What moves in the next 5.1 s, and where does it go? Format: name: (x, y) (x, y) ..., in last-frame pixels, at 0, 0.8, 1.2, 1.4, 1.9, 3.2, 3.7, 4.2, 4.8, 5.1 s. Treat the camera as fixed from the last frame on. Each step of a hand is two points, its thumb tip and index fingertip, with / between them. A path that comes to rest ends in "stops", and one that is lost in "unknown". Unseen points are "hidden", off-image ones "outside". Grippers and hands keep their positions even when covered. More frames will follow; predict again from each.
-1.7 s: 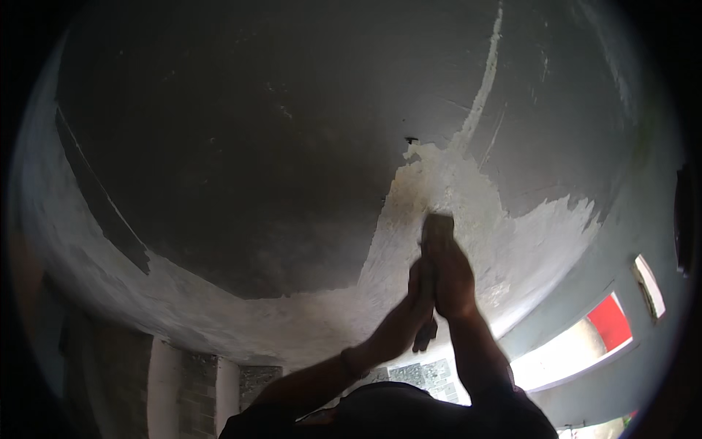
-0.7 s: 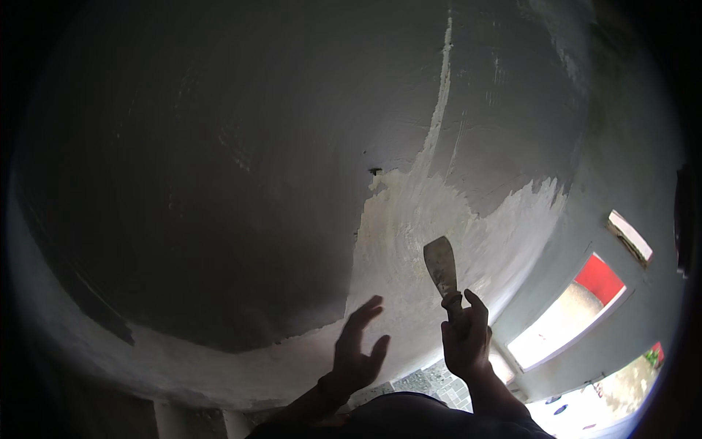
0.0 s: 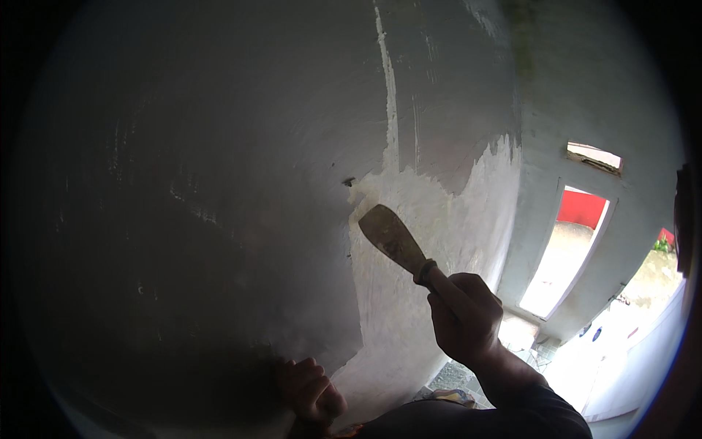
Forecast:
metal paint scraper: (411, 259) (398, 247) (403, 247) (405, 251) (405, 229) (409, 218) (419, 228) (423, 210) stops
left hand: (328, 385)/(323, 379) (315, 397)/(309, 386) (319, 393)/(313, 382) (318, 393)/(313, 383) (319, 391)/(314, 381) (324, 383)/(320, 376) stops
right hand: (433, 289)/(428, 265) (428, 293)/(422, 266) (433, 284)/(426, 259) (432, 284)/(427, 256) (430, 276)/(427, 248) (433, 266)/(434, 238) (442, 257)/(441, 230) stops

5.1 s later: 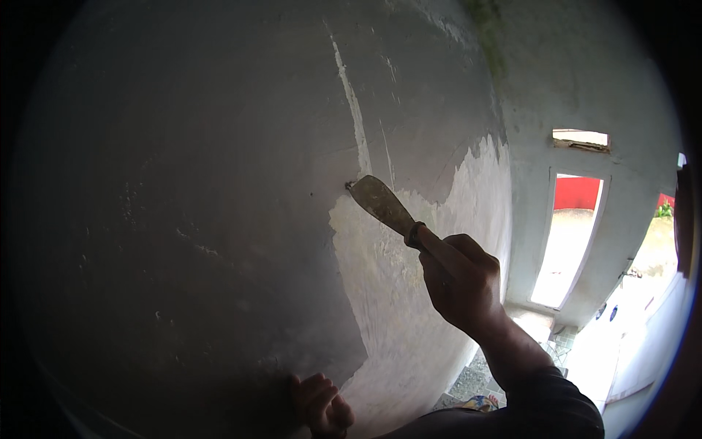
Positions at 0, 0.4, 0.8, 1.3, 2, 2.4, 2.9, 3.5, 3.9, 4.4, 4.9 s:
metal paint scraper: (400, 222) (398, 232) (398, 246) (388, 221) (387, 239) (390, 257) (380, 233) (381, 229) (392, 213) (406, 236) (392, 185)
right hand: (431, 265)/(426, 239) (427, 270)/(421, 242) (423, 270)/(418, 242) (423, 266)/(415, 238) (418, 275)/(409, 246) (418, 279)/(409, 251) (415, 281)/(406, 253) (417, 271)/(408, 240) (422, 260)/(417, 231) (429, 258)/(422, 232) (426, 229)/(418, 202)

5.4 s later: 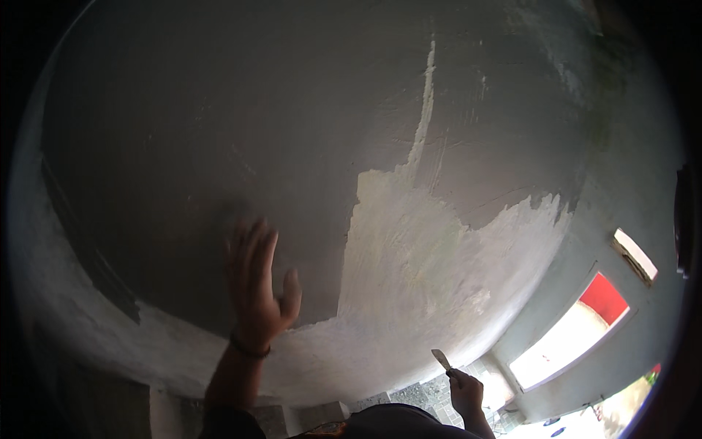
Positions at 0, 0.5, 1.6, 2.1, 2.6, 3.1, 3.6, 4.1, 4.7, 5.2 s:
metal paint scraper: (446, 365) (447, 319) (351, 344) (356, 339) (358, 331) (355, 326) (352, 325) (353, 313) (352, 304) (352, 299)
left hand: (292, 268)/(274, 230) (381, 301)/(386, 267) (350, 340)/(369, 349) (354, 337)/(369, 347) (357, 330)/(371, 340) (355, 321)/(372, 334) (357, 315)/(374, 333) (358, 310)/(373, 324) (356, 297)/(373, 313) (356, 289)/(371, 307)
right hand: (451, 376)/(449, 369) (461, 341)/(454, 329) (358, 372)/(353, 378) (360, 368)/(356, 366) (362, 367)/(356, 369) (362, 361)/(357, 363) (356, 350)/(354, 351) (355, 347)/(354, 351) (363, 333)/(345, 351) (364, 326)/(343, 344)

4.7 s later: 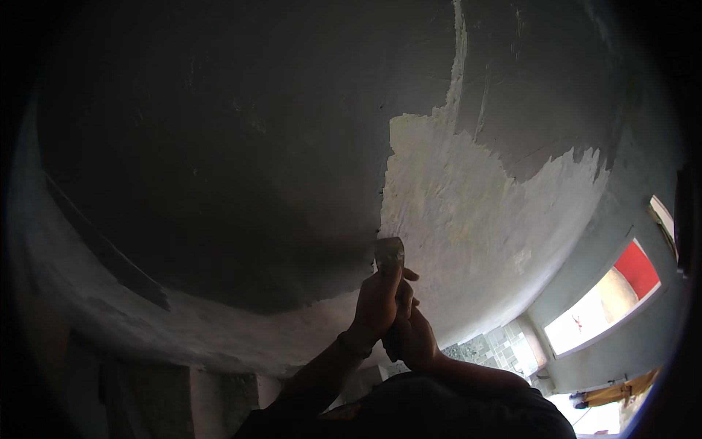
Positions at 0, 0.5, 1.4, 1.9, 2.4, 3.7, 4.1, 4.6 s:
metal paint scraper: (391, 267) (390, 262) (389, 232) (389, 235) (394, 200) (403, 239) (389, 309) (389, 302)
left hand: (395, 260)/(413, 276) (394, 251)/(411, 270) (390, 229)/(410, 248) (397, 217)/(411, 243) (400, 195)/(417, 219) (409, 223)/(424, 245) (381, 304)/(401, 317) (383, 297)/(400, 311)
right hand: (402, 298)/(384, 317) (403, 292)/(382, 311) (391, 280)/(381, 295) (402, 263)/(381, 286) (410, 251)/(387, 266) (410, 275)/(397, 291) (390, 348)/(388, 350) (391, 337)/(386, 347)

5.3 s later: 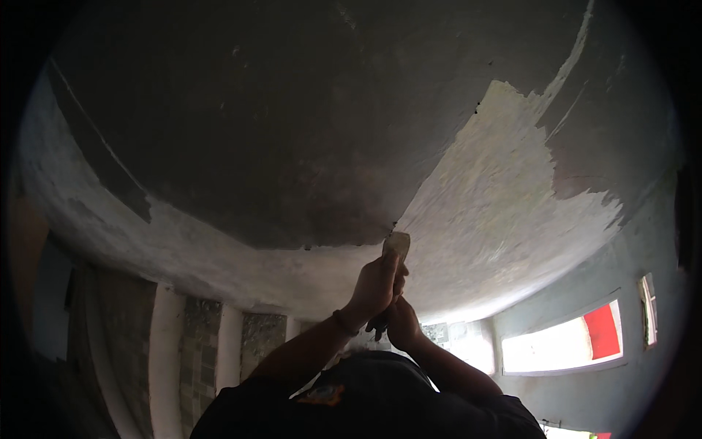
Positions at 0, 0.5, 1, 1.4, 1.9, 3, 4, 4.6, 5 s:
metal paint scraper: (394, 258) (392, 256) (385, 266) (386, 264) (382, 268) (398, 241) (418, 206) stops
left hand: (392, 255)/(401, 277) (394, 250)/(402, 271) (388, 253)/(399, 275) (389, 252)/(400, 275) (387, 252)/(397, 277) (400, 231)/(410, 258) (427, 201)/(431, 231) (425, 195)/(431, 228) (431, 189)/(436, 222)
right hand: (384, 302)/(374, 309) (380, 297)/(371, 305) (376, 301)/(370, 309) (373, 307)/(369, 312) (373, 305)/(368, 312) (384, 289)/(377, 297) (401, 262)/(385, 277) (406, 255)/(389, 273) (407, 254)/(391, 274)

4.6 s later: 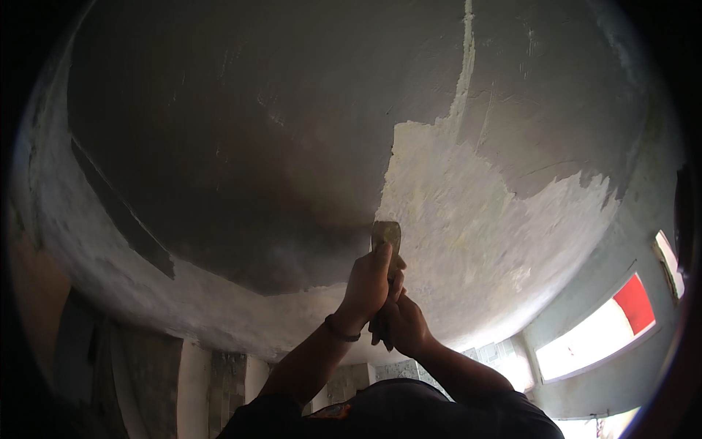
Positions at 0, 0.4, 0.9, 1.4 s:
metal paint scraper: (385, 251) (385, 248) (396, 199) (439, 355)
left hand: (386, 233)/(402, 260) (388, 227)/(403, 254) (400, 186)/(413, 214) (374, 365)/(368, 360)
right hand: (386, 287)/(376, 305) (385, 285)/(376, 305) (393, 251)/(382, 269) (437, 379)/(441, 375)

